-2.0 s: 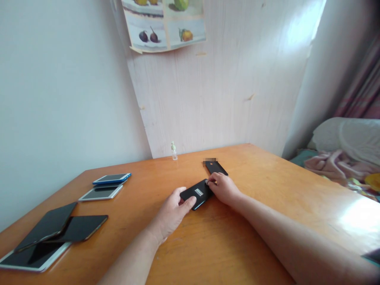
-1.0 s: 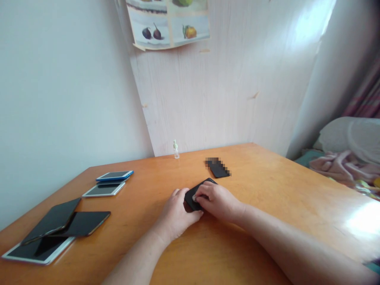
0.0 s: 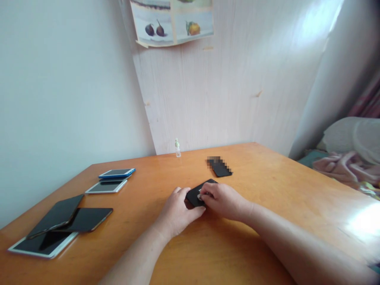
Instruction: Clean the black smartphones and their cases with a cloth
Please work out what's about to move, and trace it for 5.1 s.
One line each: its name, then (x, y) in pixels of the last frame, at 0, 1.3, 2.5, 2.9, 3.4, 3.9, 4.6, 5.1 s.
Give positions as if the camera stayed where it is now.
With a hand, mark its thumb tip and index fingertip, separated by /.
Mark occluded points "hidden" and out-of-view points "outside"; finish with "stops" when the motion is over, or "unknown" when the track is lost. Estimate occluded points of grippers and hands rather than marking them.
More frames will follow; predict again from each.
black smartphone: (198, 194) (196, 188) (199, 192) (205, 191) stops
small grey cleaning cloth: (200, 196) (205, 180) (201, 181) (219, 169) (216, 172) (212, 174) (214, 175) (218, 175)
left hand: (202, 208)/(196, 196) (195, 190)/(191, 200) (194, 195)/(194, 203) (196, 196)/(192, 206) (196, 196)/(191, 206) (196, 195)/(192, 206) (199, 198)/(195, 207) (200, 199)/(195, 207)
right hand: (206, 196)/(205, 198) (210, 180)/(208, 182) (206, 187)/(199, 186) (220, 170)/(219, 175) (218, 173)/(215, 176) (217, 174)/(212, 178) (214, 175)/(214, 177) (217, 174)/(217, 176)

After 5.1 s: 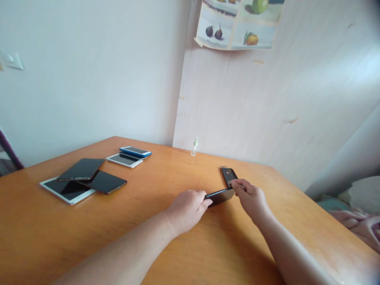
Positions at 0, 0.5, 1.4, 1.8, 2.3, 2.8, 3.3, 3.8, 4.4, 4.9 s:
black smartphone: (218, 197) (215, 196) (206, 196) (206, 196) (205, 198) (206, 199) (206, 200) (206, 199) (208, 197) (208, 195)
small grey cleaning cloth: (232, 185) (227, 184) (215, 191) (215, 191) (212, 189) (214, 189) (214, 188) (216, 184) (212, 194) (215, 193)
left hand: (211, 201)/(203, 207) (208, 199)/(202, 206) (196, 194)/(197, 194) (206, 206)/(198, 195) (204, 214)/(199, 194) (205, 213)/(201, 196) (207, 217)/(200, 195) (206, 216)/(198, 183) (204, 213)/(199, 185) (203, 211)/(199, 187)
right hand: (232, 184)/(230, 186) (230, 185)/(227, 186) (218, 197)/(214, 193) (217, 201)/(213, 192) (215, 201)/(210, 193) (216, 199)/(212, 192) (215, 199)/(210, 191) (214, 195)/(211, 187) (216, 207)/(209, 198) (216, 205)/(210, 197)

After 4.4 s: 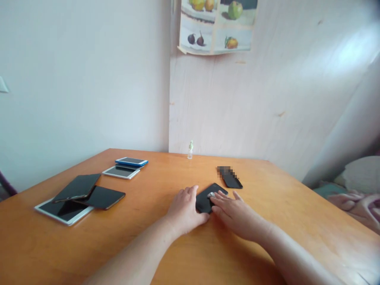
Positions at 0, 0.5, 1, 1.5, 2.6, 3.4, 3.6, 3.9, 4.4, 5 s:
small grey cleaning cloth: (211, 196) (214, 194) (226, 184) (225, 195) hidden hidden hidden hidden hidden hidden
left hand: (206, 215)/(198, 188) (205, 213)/(199, 190) (204, 210)/(198, 189) (205, 206)/(196, 187) unknown
right hand: (217, 208)/(209, 200) (217, 206)/(210, 199) (226, 188)/(222, 186) (221, 184)/(221, 189) unknown

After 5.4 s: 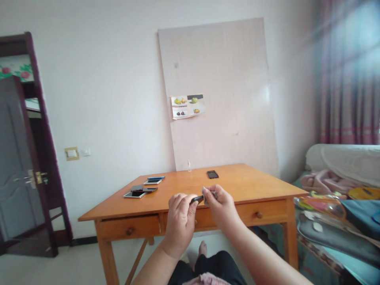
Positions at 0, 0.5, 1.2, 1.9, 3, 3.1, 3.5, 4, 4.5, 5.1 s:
black smartphone: (197, 199) (200, 202) (201, 206) (198, 214) (191, 207) (192, 208) (190, 207) (188, 204) (190, 204) (195, 210)
small grey cleaning cloth: (205, 195) (208, 195) (210, 195) (206, 192) (203, 212) (203, 210) (202, 215) (202, 215) (202, 210) (205, 197)
left hand: (196, 206)/(198, 200) (198, 207)/(201, 203) (199, 203)/(200, 200) (191, 191)/(192, 188) (185, 185)/(186, 185) (185, 186)/(186, 185) (184, 185)/(184, 184) (183, 183)/(183, 182) (184, 182)/(184, 181) (188, 185)/(189, 184)
right hand: (203, 192)/(204, 199) (206, 193)/(206, 199) (209, 190)/(209, 197) (206, 191)/(206, 198) (204, 203)/(205, 211) (203, 204)/(205, 213) (202, 206)/(204, 215) (202, 205)/(205, 215) (202, 202)/(204, 211) (203, 195)/(206, 204)

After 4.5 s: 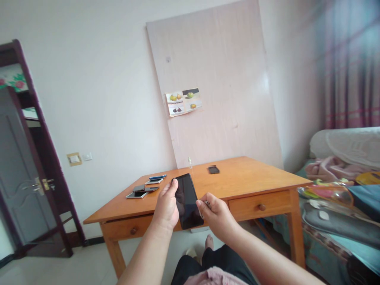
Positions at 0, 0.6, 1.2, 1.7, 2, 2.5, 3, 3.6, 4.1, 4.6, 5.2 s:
black smartphone: (188, 202) (193, 207) (196, 210) (194, 205) (185, 198) (194, 195) (193, 200) (194, 199) (197, 201) (198, 203) (199, 204)
small grey cleaning cloth: (200, 207) (203, 194) (203, 187) (203, 194) (201, 215) (217, 196) (218, 193) (211, 194) (211, 195) (212, 200) (209, 186)
left hand: (180, 180)/(181, 179) (185, 183)/(186, 181) (188, 185)/(190, 184) (181, 183)/(181, 184) (170, 184)/(173, 184) (185, 195)/(174, 182) (197, 215)/(186, 191) (201, 219)/(189, 194) (203, 220)/(191, 196) (204, 222)/(195, 200) (202, 222)/(198, 205)
right hand: (199, 199)/(203, 208) (200, 192)/(204, 200) (201, 188)/(206, 197) (200, 195)/(205, 204) (199, 206)/(201, 216) (213, 187)/(218, 197) (217, 186)/(219, 193) (212, 194)/(211, 195) (213, 194)/(211, 196) (215, 196)/(212, 196) (213, 186)/(211, 188)

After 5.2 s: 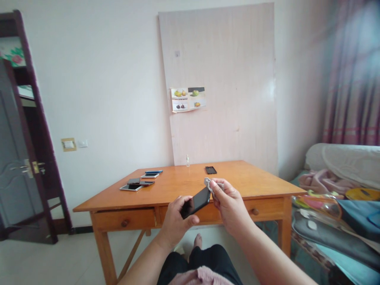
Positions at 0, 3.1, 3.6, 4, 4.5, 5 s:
small grey cleaning cloth: (209, 185) (207, 192) (204, 199) (205, 197) (205, 192) (207, 185)
right hand: (213, 185)/(211, 188) (210, 189)/(207, 193) (208, 193)/(206, 196) (209, 191)/(206, 196) (208, 189)/(206, 194) (212, 184)/(209, 189)

